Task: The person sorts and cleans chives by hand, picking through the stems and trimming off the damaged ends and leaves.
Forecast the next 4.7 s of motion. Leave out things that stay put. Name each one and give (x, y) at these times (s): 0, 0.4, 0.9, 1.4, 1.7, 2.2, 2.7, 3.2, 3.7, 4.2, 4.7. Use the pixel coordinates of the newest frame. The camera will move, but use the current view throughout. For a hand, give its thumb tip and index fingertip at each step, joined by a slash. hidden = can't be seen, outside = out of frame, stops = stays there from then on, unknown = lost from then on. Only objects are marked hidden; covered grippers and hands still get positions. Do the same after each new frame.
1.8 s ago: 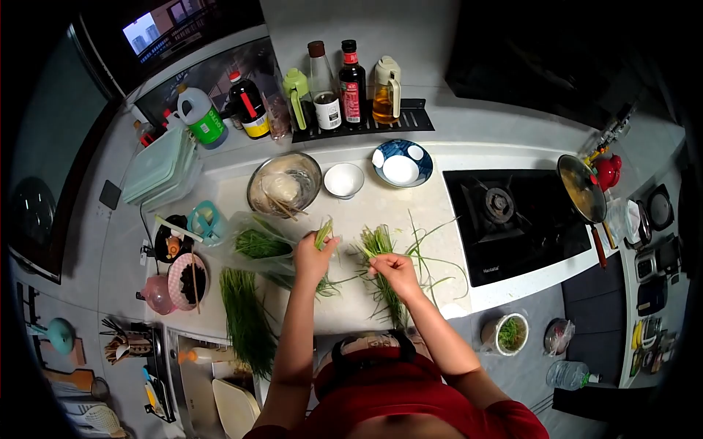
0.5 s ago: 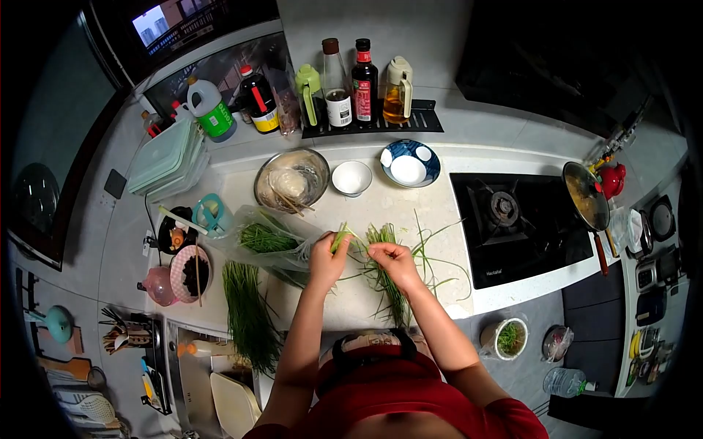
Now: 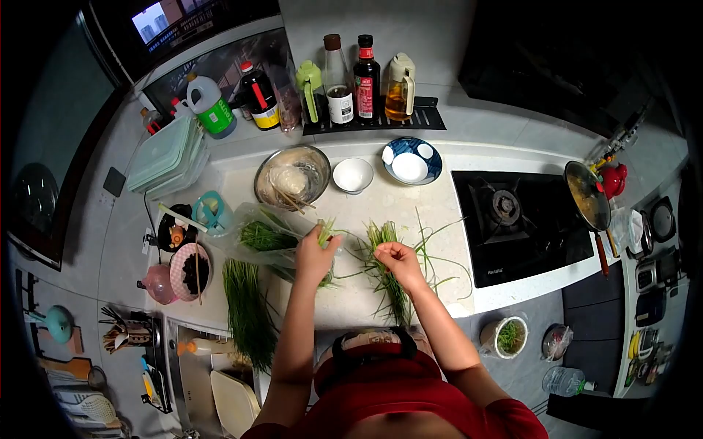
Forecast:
small bunch of chives: (323, 244) (330, 244) (331, 255) (322, 256) (310, 254) (335, 256) (342, 274) (343, 304) (349, 256) (360, 263) (351, 263)
loose pile of chives: (390, 273) (390, 273) (390, 273) (390, 273) (390, 273) (390, 273) (390, 273) (389, 262) (388, 257) (383, 259) (389, 260)
left hand: (336, 234)/(326, 230) (342, 235)/(336, 231) (348, 229)/(333, 216) (334, 228)/(334, 226) (320, 228)/(323, 228) (338, 232)/(346, 238) (352, 253)/(352, 255) (375, 301)/(367, 299) (359, 252)/(356, 253) (368, 258)/(366, 255) (362, 258)/(360, 257)
right hand: (377, 253)/(377, 251) (373, 255)/(370, 252) (379, 251)/(376, 248) (377, 254)/(374, 248) (427, 231)/(422, 226) (437, 243)/(435, 242) (391, 264)/(399, 261) (400, 265)/(405, 259) (419, 260)/(419, 259) (383, 255)/(393, 246) (393, 248)/(396, 241)

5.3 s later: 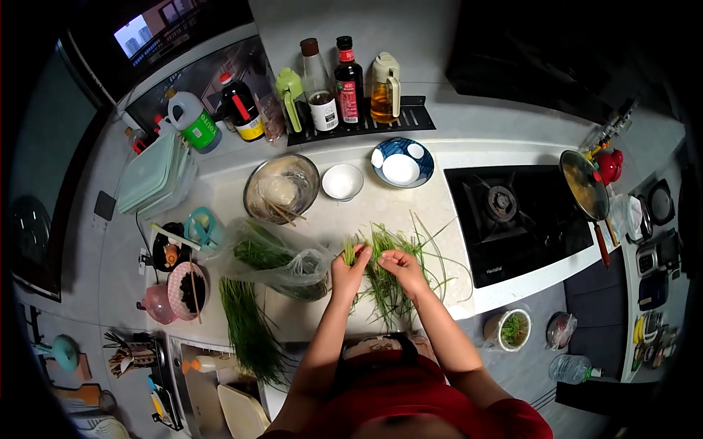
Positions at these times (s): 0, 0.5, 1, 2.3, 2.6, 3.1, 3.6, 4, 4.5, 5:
small bunch of chives: (349, 261) (350, 269) (350, 260) (341, 275) (339, 278) (340, 268) (344, 280) (345, 281) (341, 272) (352, 284)
left hand: (366, 249)/(364, 248) (365, 249)/(371, 249) (363, 251)/(357, 244) (358, 251)/(360, 256) (352, 254)/(356, 257) (354, 266)/(344, 258) (359, 255)/(360, 259) (362, 260)/(363, 263) (354, 263)/(348, 264) (374, 271)/(372, 268)
right hand: (381, 261)/(380, 255) (395, 249)/(393, 246) (393, 255)/(383, 256) (383, 263)/(376, 263) (402, 257)/(399, 254) (392, 270)/(400, 241) (392, 288)/(387, 264) (387, 289)/(375, 265) (377, 283)/(374, 281) (381, 285)/(373, 284)

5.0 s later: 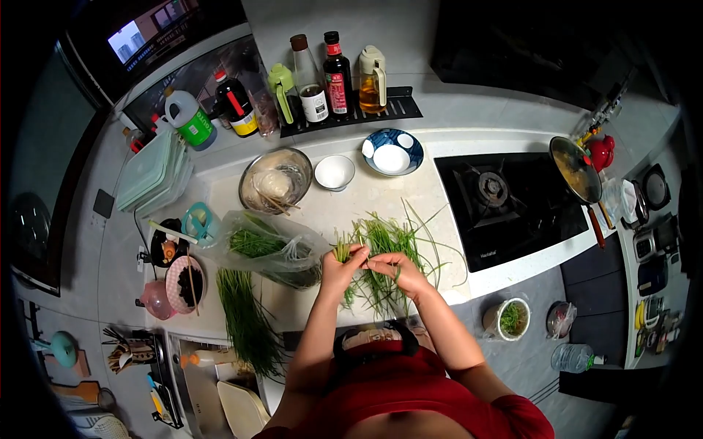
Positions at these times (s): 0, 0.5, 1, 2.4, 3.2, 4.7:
small bunch of chives: (344, 263) (342, 258) (331, 252) (345, 256) (330, 261) (343, 253)
left hand: (365, 250)/(363, 247) (363, 245)/(365, 249) (346, 238)/(345, 238) (359, 249)/(355, 255) (342, 250)/(343, 251) (360, 245)/(357, 244)
right hand: (372, 264)/(365, 264) (369, 257)/(366, 256) (374, 255)/(368, 258) (373, 260)/(370, 259) (379, 240)/(382, 240) (368, 252)/(366, 250)

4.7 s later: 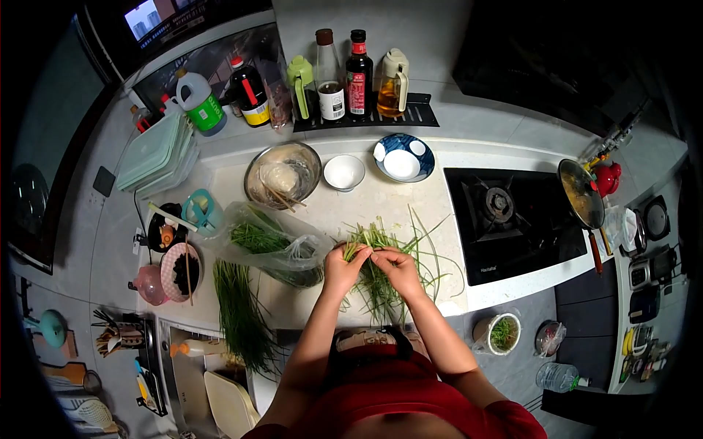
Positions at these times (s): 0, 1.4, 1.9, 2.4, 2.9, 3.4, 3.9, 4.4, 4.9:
small bunch of chives: (348, 257) (346, 259) (350, 254) (350, 257) (327, 245) (344, 258) (340, 258) (309, 253) (312, 261)
left hand: (367, 250)/(364, 249) (366, 239)/(368, 243) (360, 249)/(354, 245) (366, 252)/(361, 248) (338, 239)/(331, 231) (365, 241)/(365, 245) (357, 237)/(353, 247) (306, 229)/(312, 234) (310, 244)/(321, 252)
right hand: (375, 259)/(373, 256) (384, 250)/(375, 253) (381, 255)/(379, 255) (382, 257)/(377, 258) (388, 257)/(380, 263) (379, 255)/(368, 261) (383, 258)/(377, 258) (408, 253)/(408, 253) (377, 260)/(381, 258)

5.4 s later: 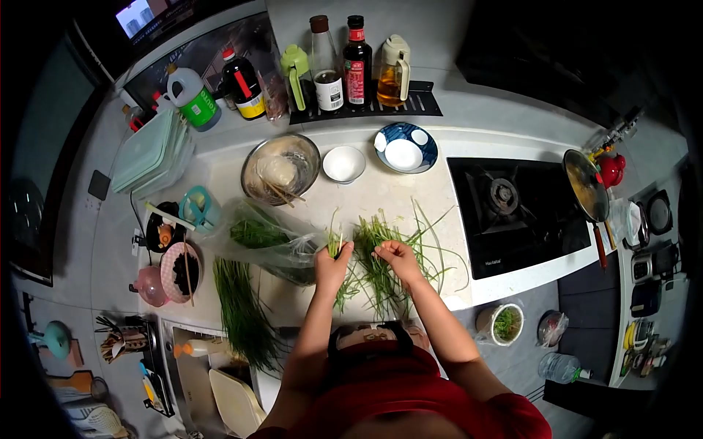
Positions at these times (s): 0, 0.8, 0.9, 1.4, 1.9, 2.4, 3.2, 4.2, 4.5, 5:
small bunch of chives: (336, 257) (350, 262) (347, 262) (353, 265) (353, 267) (351, 262) (340, 254) (351, 256) (337, 260) (340, 262)
left hand: (349, 243)/(348, 247) (367, 248)/(366, 246) (366, 247)/(364, 246) (373, 247)/(374, 247) (377, 255)/(376, 253) (372, 255)/(371, 255) (362, 246)/(361, 237) (374, 246)/(371, 246) (352, 235)/(352, 241) (351, 235)/(351, 243)
right hand: (378, 248)/(379, 249) (379, 267)/(381, 265) (386, 259)/(388, 258) (376, 261)/(371, 258) (385, 261)/(380, 262) (392, 258)/(385, 262) (393, 259)/(385, 261) (385, 254)/(376, 263) (393, 253)/(381, 265) (386, 253)/(379, 250)

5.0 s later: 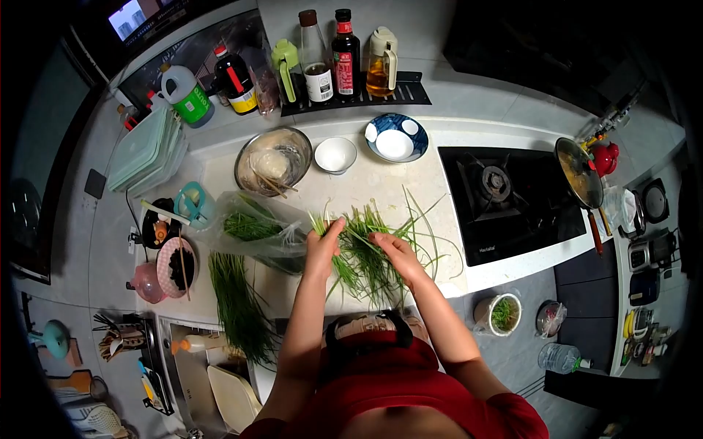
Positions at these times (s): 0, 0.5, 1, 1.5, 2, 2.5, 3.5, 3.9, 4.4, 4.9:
small bunch of chives: (332, 248) (361, 251) (389, 236) (393, 230) (398, 235) (395, 237) (399, 234) (402, 237) stops
left hand: (342, 221)/(342, 229) (364, 225)/(366, 228) (351, 239)/(352, 235) (383, 258)/(380, 251) (360, 240)/(356, 241) (356, 230)/(361, 223) (365, 251)/(361, 245) (371, 251)/(373, 250) (367, 232)/(372, 225) (373, 235)/(396, 253)
right hand: (378, 238)/(371, 236) (358, 247)/(350, 250) (399, 219)/(390, 211) (397, 219)/(391, 214) (415, 217)/(407, 215) (408, 217)/(398, 210) (415, 213)/(411, 212) (416, 214)/(415, 214) (408, 211)/(410, 210) (426, 199)/(422, 206)

